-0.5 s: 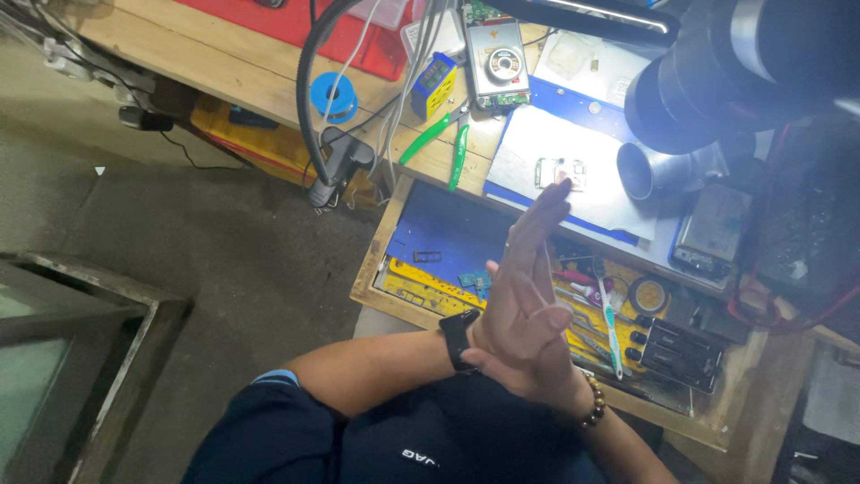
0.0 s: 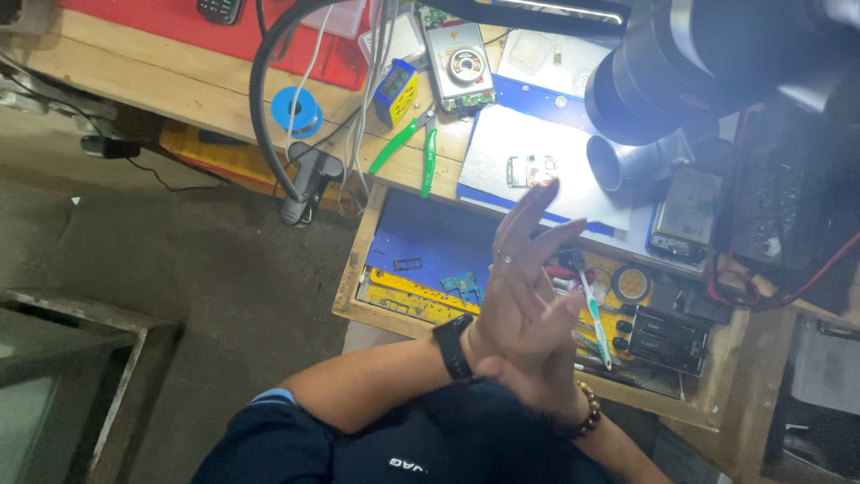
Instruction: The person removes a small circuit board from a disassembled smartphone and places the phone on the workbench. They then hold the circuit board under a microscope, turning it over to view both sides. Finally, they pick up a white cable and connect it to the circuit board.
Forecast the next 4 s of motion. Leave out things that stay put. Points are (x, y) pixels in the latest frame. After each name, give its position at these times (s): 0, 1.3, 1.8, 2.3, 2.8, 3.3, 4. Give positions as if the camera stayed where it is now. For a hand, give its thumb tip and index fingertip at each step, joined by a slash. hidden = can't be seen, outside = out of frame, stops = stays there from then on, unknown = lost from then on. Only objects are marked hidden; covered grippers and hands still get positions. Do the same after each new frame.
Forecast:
left hand: (576, 295)/(578, 226) (539, 176)/(538, 150) (553, 176)/(546, 144) (564, 171)/(559, 139) (564, 173)/(558, 140) (557, 174)/(558, 141) (551, 176)/(551, 142)
right hand: (478, 369)/(499, 294) (558, 280)/(576, 249) (566, 262)/(577, 239) (570, 232)/(584, 204) (570, 202)/(578, 171) (571, 207)/(572, 169) (568, 211)/(564, 173)

